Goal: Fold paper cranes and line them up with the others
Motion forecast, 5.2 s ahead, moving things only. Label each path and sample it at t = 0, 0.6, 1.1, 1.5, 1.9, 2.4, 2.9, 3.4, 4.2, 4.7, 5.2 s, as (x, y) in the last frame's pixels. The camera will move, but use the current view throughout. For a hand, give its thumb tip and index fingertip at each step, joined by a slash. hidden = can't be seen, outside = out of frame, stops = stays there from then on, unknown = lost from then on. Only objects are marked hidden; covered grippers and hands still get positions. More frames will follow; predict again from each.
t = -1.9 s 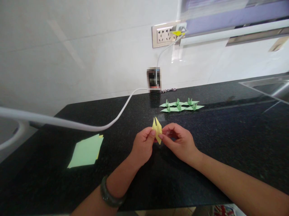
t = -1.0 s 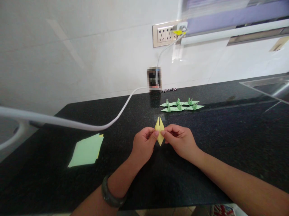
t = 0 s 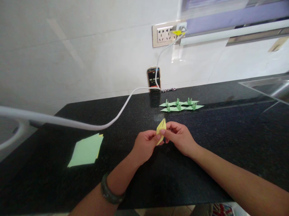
yellow origami crane: (161, 131) (164, 130) (154, 137) (157, 129) (158, 132) (160, 132) (160, 133) (161, 134) (158, 132) (159, 133) (160, 129)
left hand: (163, 134)/(167, 140) (160, 134)/(159, 139) (149, 124)/(149, 128) (157, 131)/(157, 131) (157, 132)/(154, 127) (161, 135)/(156, 130) (161, 135)/(160, 132) (159, 136)/(160, 134) (160, 133)/(161, 132) (161, 134)/(162, 131) (160, 132)/(161, 136)
right hand: (161, 132)/(161, 133) (165, 125)/(164, 128) (157, 145)/(163, 147) (160, 134)/(162, 134) (160, 133)/(161, 131) (162, 132)/(162, 132) (162, 134)/(161, 131) (164, 136)/(165, 137) (164, 129)/(162, 128) (160, 134)/(161, 136) (159, 135)/(163, 137)

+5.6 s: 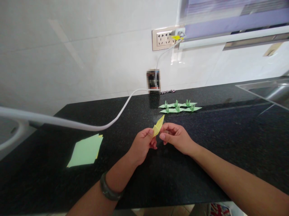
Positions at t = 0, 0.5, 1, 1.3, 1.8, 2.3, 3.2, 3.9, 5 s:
yellow origami crane: (158, 127) (160, 131) (159, 132) (160, 135) (160, 136) (158, 135) (156, 131) (157, 132) (158, 132)
left hand: (155, 130)/(157, 138) (155, 129)/(159, 130) (159, 134)/(159, 131) (158, 135)/(157, 132) (157, 131)/(160, 132) (158, 134)/(159, 131) (156, 130)/(158, 140) (156, 130)/(158, 140) (156, 134)/(158, 135)
right hand: (160, 136)/(160, 132) (160, 132)/(162, 133) (161, 133)/(160, 132) (161, 134)/(161, 132) (165, 133)/(162, 135) (160, 134)/(159, 133) (163, 130)/(160, 133) (161, 132)/(160, 133) (161, 133)/(160, 131)

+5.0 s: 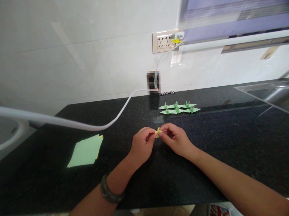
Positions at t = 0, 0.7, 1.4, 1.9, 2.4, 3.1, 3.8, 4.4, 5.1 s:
left hand: (156, 134)/(158, 135) (158, 137)/(159, 136) (159, 136)/(159, 135) (158, 136)/(159, 138) (161, 136)/(162, 137) (153, 130)/(153, 129) (154, 133)/(156, 131) (157, 134)/(159, 132) (158, 134)/(157, 134)

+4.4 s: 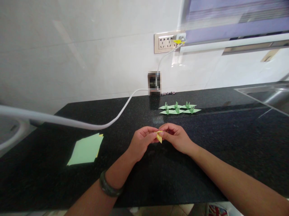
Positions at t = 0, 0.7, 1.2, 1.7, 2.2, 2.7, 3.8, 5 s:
yellow origami crane: (159, 137) (159, 136) (159, 136) (158, 138) (155, 133) (157, 133) stops
left hand: (157, 134)/(159, 132) (158, 133)/(158, 134) (158, 134)/(156, 135) (158, 135)/(152, 131) (154, 131)/(152, 128) (154, 129)/(157, 132) (157, 136)/(155, 138) (160, 134)/(156, 136)
right hand: (160, 133)/(160, 133) (161, 132)/(160, 135) (160, 132)/(161, 134) (159, 133)/(161, 132) (162, 136)/(157, 131) (159, 136)/(157, 135) (161, 132)/(162, 127) (160, 135)/(159, 130)

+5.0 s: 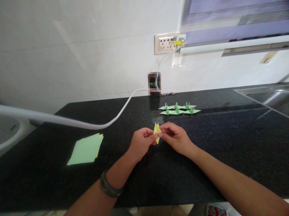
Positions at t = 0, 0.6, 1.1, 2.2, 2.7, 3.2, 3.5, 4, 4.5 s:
yellow origami crane: (157, 132) (159, 135) (158, 134) (158, 134) (159, 134) (159, 136) (157, 134) (159, 138) (159, 142)
left hand: (160, 134)/(156, 136) (161, 137)/(160, 137) (161, 136)/(158, 135) (159, 134)/(159, 135) (159, 135)/(159, 136) (160, 136)/(159, 139) (158, 133)/(158, 133) (159, 133)/(163, 139) (159, 134)/(162, 141)
right hand: (160, 135)/(159, 130) (161, 133)/(160, 134) (161, 135)/(160, 134) (163, 133)/(161, 130) (160, 133)/(159, 137) (160, 134)/(162, 138) (159, 133)/(159, 135) (161, 134)/(159, 133) (161, 135)/(159, 135)

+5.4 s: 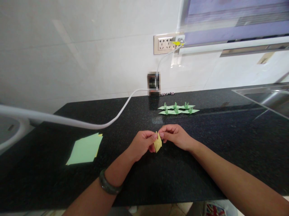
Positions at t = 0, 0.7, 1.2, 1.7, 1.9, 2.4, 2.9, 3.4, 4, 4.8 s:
yellow origami crane: (158, 143) (158, 145) (159, 145) (159, 144) (158, 144) (157, 141) (156, 138) stops

